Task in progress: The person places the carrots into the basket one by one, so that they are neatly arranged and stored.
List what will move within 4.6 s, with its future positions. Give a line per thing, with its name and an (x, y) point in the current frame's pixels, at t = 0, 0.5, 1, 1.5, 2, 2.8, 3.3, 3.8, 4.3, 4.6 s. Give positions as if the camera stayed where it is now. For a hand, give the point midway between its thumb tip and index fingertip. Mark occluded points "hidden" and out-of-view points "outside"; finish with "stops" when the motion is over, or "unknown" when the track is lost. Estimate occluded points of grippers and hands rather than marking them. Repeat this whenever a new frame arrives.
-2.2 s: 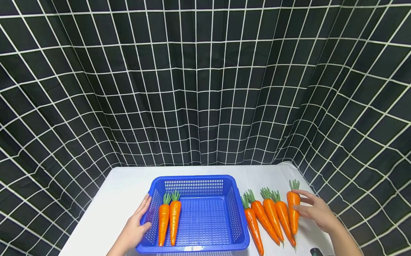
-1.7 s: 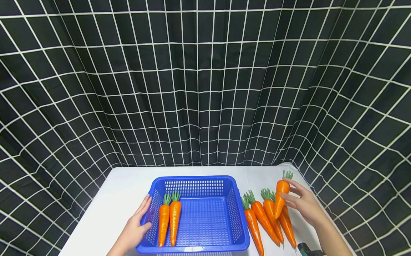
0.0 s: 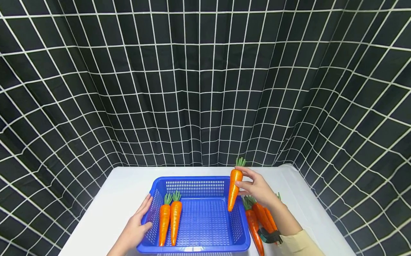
orange carrot with green top: (234, 186) (219, 186) (204, 193) (194, 201) (188, 211) (187, 220) stops
right hand: (239, 176) (223, 174) (206, 181) (196, 191) (190, 200) (188, 211) (189, 211) (192, 199) (199, 188) (206, 186)

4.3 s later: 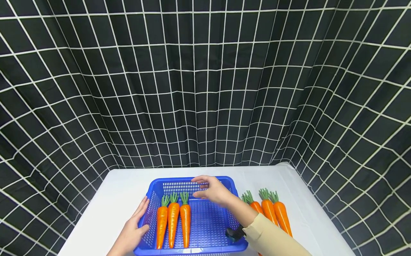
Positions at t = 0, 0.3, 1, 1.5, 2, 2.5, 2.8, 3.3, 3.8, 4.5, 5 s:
orange carrot with green top: (283, 218) (283, 218) (283, 218) (283, 218) (283, 218) (283, 218) (283, 218) (283, 221) (283, 219) (277, 199) (265, 193)
right hand: (196, 189) (203, 187) (225, 182) (242, 185) (262, 190) (281, 198) (285, 203) (282, 209) (284, 206) (281, 185) (270, 178)

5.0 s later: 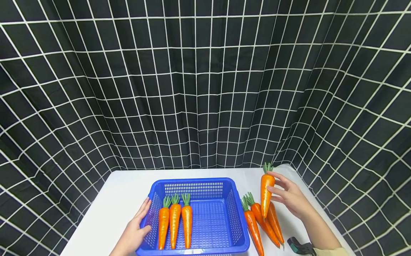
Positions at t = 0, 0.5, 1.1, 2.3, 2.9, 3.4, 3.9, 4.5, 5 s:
orange carrot with green top: (266, 193) (247, 187) (226, 188) (201, 206) (199, 222) stops
right hand: (271, 180) (253, 176) (231, 175) (202, 195) (200, 212) (200, 213) (204, 201) (215, 184) (235, 182)

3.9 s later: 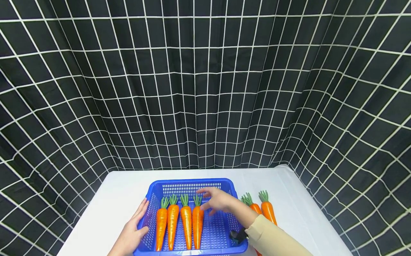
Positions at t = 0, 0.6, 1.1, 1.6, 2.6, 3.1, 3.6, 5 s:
orange carrot with green top: (268, 213) (268, 213) (268, 213) (268, 213) (268, 213) (271, 219) (272, 219) (261, 197)
right hand: (202, 202) (213, 185) (233, 182) (248, 186) (273, 200) (270, 208) (273, 209) (263, 186)

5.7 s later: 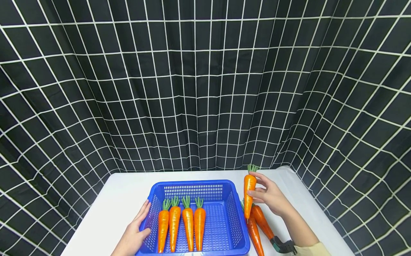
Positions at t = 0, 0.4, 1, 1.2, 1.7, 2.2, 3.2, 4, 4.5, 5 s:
orange carrot with green top: (249, 193) (242, 191) (229, 192) (224, 193) (216, 198) (210, 206) (210, 225) stops
right hand: (253, 182) (246, 178) (234, 179) (229, 180) (218, 186) (211, 194) (211, 216) (213, 194) (227, 184) (243, 186)

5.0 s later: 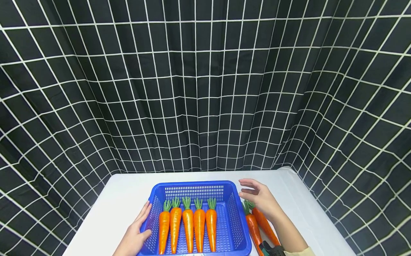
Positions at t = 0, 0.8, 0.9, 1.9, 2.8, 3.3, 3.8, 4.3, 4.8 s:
orange carrot with green top: (263, 223) (263, 223) (263, 223) (262, 226) (263, 211) (257, 204) (248, 202) (234, 198) (226, 198)
right hand: (244, 187) (262, 204) (263, 207) (265, 217) (267, 199) (263, 191) (254, 189) (241, 185) (234, 184)

